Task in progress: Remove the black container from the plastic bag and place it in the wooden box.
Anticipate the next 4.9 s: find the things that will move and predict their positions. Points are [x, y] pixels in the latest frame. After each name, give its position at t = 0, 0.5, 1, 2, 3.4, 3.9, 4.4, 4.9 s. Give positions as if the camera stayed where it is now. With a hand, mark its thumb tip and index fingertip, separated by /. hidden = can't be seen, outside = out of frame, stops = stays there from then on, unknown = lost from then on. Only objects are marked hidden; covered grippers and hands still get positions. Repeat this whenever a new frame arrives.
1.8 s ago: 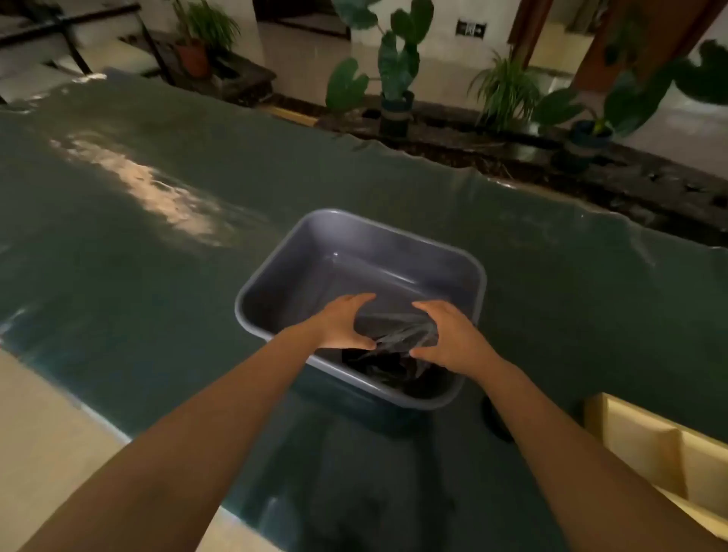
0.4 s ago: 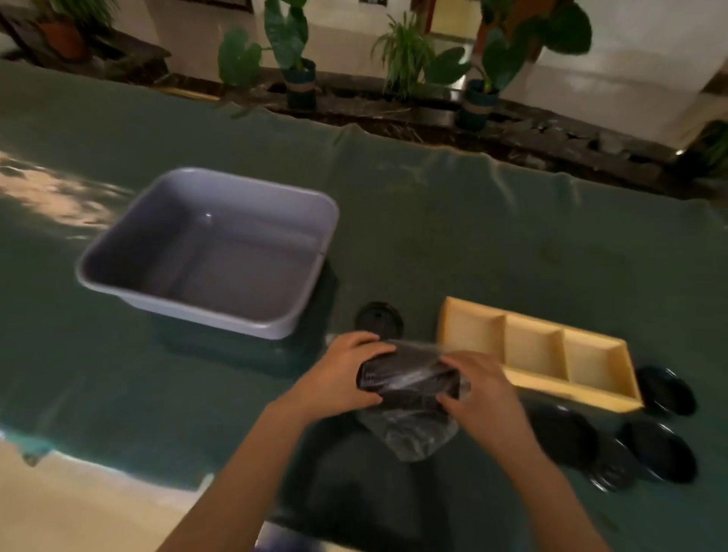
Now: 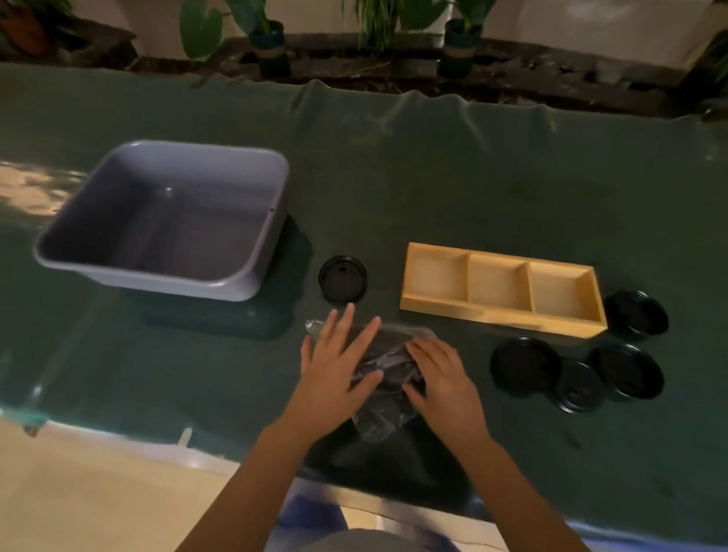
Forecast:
clear plastic bag: [381, 376] [396, 370] [424, 363] [423, 382] [413, 400] [413, 396] [414, 398] [419, 388]
stack of black cup lids: hidden hidden hidden hidden [408, 397] [411, 397] [414, 396] [449, 375]
left hand: [380, 371]/[376, 319] [390, 356]/[398, 329] [393, 359]/[396, 323] [372, 355]/[386, 332] [367, 403]/[377, 346] [373, 392]/[378, 341] [370, 398]/[376, 345] [373, 389]/[370, 336]
right hand: [407, 391]/[411, 347] [449, 358]/[441, 358] [534, 367]/[554, 350] [457, 430]/[478, 379] [398, 365]/[394, 373] unknown

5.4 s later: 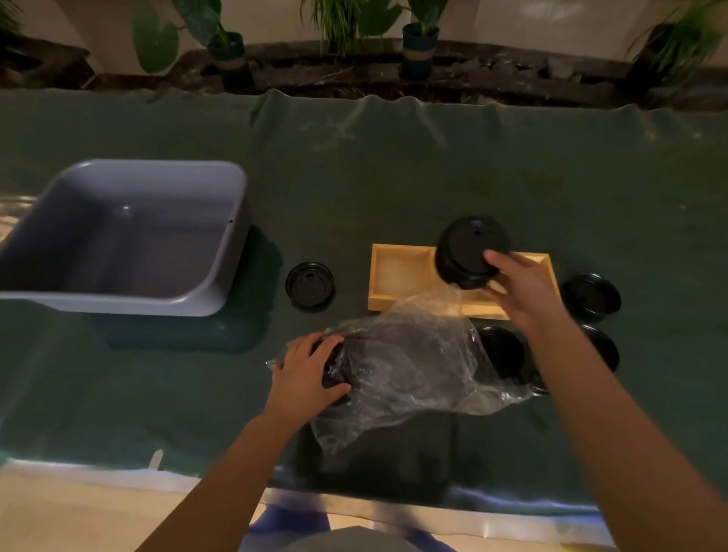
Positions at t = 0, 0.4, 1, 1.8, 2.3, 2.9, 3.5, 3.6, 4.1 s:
clear plastic bag: [404, 366] [395, 371] [394, 370] [384, 369] [389, 379] [387, 383] [389, 388] [390, 389] [396, 389]
stack of black cup lids: [471, 250] [396, 254] [400, 269] stops
stack of black cup lids: hidden hidden hidden [339, 359] [331, 372] [349, 386] [354, 396] [360, 398] [377, 408]
left hand: [346, 385]/[337, 334] [347, 385]/[339, 334] [348, 381]/[340, 331] [320, 391]/[315, 332] [316, 402]/[313, 338] [318, 404]/[313, 341] stops
right hand: [483, 255]/[485, 249] [398, 242]/[406, 255] [410, 268]/[417, 247] [369, 356]/[367, 365] [335, 339]/[330, 350] [342, 346]/[337, 360] [344, 355]/[337, 364] [353, 361]/[345, 369] [374, 382]/[380, 376]

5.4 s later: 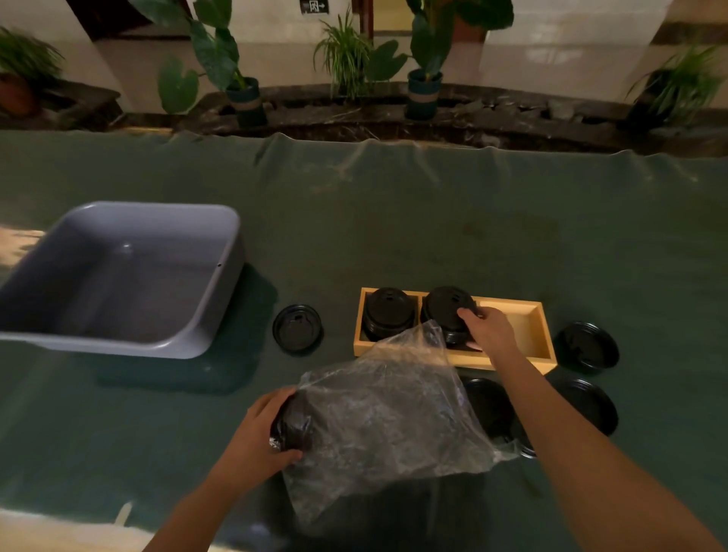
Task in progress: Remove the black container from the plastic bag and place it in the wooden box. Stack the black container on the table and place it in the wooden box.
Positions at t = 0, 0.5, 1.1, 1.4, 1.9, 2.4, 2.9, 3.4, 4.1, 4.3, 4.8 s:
clear plastic bag: [381, 421] [380, 421] [369, 427] [369, 422] [372, 440] [353, 433] [365, 458] [357, 438] stops
stack of black cup lids: [293, 423] [293, 424] [290, 425] [293, 419] [313, 437] [364, 426] [518, 444] [487, 385] [527, 316] [521, 318] [517, 331]
left hand: [300, 453]/[292, 386] [300, 455]/[294, 386] [281, 421]/[247, 369] [271, 414]/[257, 400] [291, 423]/[279, 395] [239, 404]/[228, 388] [400, 478]/[391, 409] [406, 390]/[408, 380] [507, 310]/[498, 314] [507, 318]/[496, 325] [502, 327]/[494, 342]
right hand: [459, 307]/[463, 317] [443, 328]/[436, 304] [387, 432]/[360, 409] [326, 404]/[316, 391] [297, 410]/[300, 418] [367, 415]/[363, 387] [533, 437]/[528, 404] [516, 395]/[507, 361] [546, 309]/[536, 305] [538, 311]/[526, 307] [527, 319]/[531, 312]

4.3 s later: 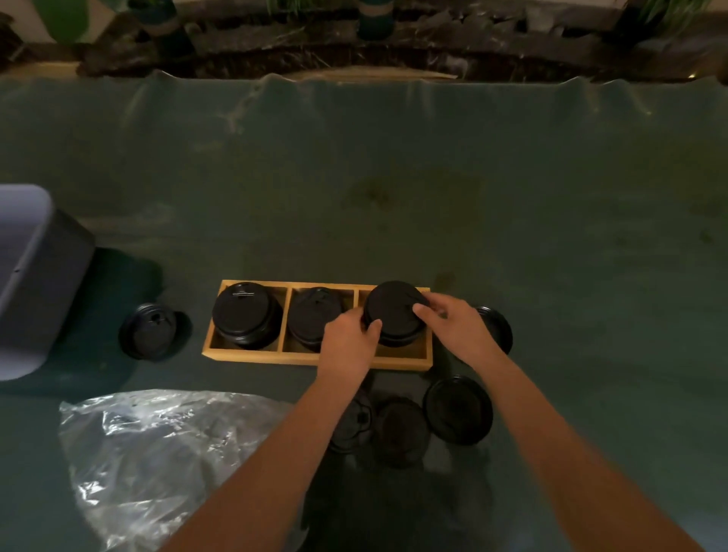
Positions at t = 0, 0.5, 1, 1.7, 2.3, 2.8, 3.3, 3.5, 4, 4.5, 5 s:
black cup lid: [350, 422] [350, 422] [350, 422] [350, 422] [350, 422] hidden hidden hidden hidden [338, 426] [271, 391]
black cup lid: [399, 431] [399, 431] [399, 431] [404, 434] [401, 433] [363, 444] [350, 424] [363, 430] [343, 418] [275, 392] [279, 392]
black cup lid: [457, 410] [457, 410] [457, 410] [457, 410] [457, 410] [457, 410] [393, 404] [368, 414] [347, 407] [281, 383] [287, 386]
black cup lid: [495, 329] [495, 329] [495, 329] [489, 342] [406, 403] [365, 433] [349, 415] [364, 422] [346, 411] [279, 387] [286, 388]
left hand: [375, 314]/[368, 320] [375, 322]/[363, 342] [405, 403]/[398, 379] [411, 458]/[399, 387] [378, 419]/[405, 399] [329, 413]/[380, 412] [327, 402]/[368, 394] [328, 398]/[368, 403] [317, 405]/[322, 372] [249, 407]/[250, 368] [249, 404]/[250, 368]
right hand: [414, 303]/[408, 296] [408, 310]/[417, 299] [496, 329]/[513, 312] [524, 352]/[522, 345] [440, 386]/[442, 397] [482, 403]/[502, 385] [428, 393]/[425, 389] [394, 400]/[396, 400] [375, 392]/[361, 357] [363, 413]/[373, 402] [316, 358]/[313, 356]

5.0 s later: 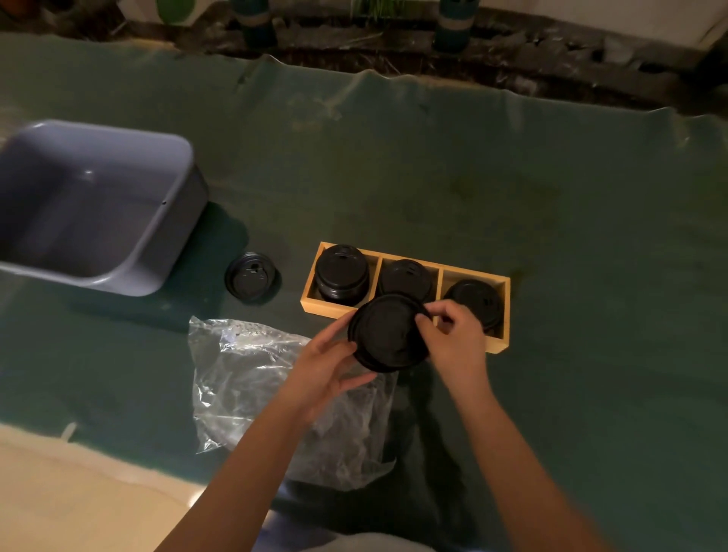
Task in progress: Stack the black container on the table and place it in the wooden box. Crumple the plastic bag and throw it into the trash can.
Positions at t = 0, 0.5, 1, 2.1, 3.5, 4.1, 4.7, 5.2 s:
clear plastic bag: [284, 398] [284, 398] [284, 398] [284, 398] [284, 398] [284, 398] [284, 398] [245, 380]
black cup lid: [250, 277] [250, 277] [255, 270] [354, 307] [478, 300] stops
black cup lid: [390, 330] [277, 326] [164, 312] [353, 311] [479, 298] stops
black cup lid: [384, 338] [274, 327] [157, 313] [352, 311] [480, 295] [477, 296] stops
black cup lid: [384, 337] [276, 326] [162, 313] [352, 311] [480, 297] [478, 297] stops
black cup lid: [384, 338] [277, 328] [162, 314] [353, 311] [479, 296] stops
left hand: [355, 344]/[358, 314] [254, 341]/[249, 314] [140, 332]/[130, 306] [325, 316]/[329, 284] [452, 295]/[457, 310] [456, 295]/[455, 306] [216, 261]/[232, 265] outside/[11, 310]
right hand: [417, 316]/[417, 313] [298, 295]/[299, 291] [265, 266]/[271, 253] [377, 304]/[374, 292] [490, 295]/[488, 280] [485, 296]/[495, 285] [415, 305]/[412, 303] [288, 362]/[297, 349]

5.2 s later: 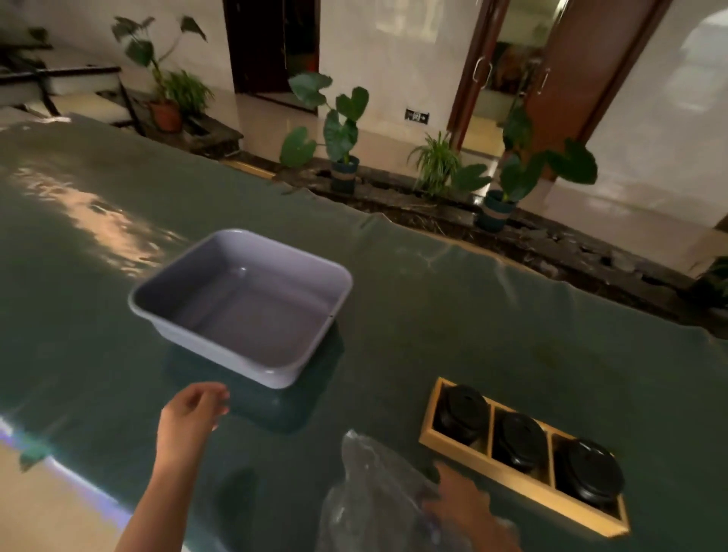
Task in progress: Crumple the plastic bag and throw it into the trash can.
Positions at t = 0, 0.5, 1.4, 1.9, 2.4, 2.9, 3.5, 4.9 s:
clear plastic bag: [387, 506] [488, 256] outside outside [693, 290] [706, 255] [716, 265] [654, 243]
left hand: [218, 388]/[230, 385] [386, 191]/[369, 200] outside [599, 84]/[617, 81] [558, 214]/[666, 143] [644, 235]/[521, 177] [585, 200]/[648, 223] [650, 240]/[495, 140]
right hand: [421, 496]/[424, 482] [525, 291]/[531, 299] outside outside outside [674, 237]/[673, 207] [723, 239]/outside [616, 255]/[632, 249]

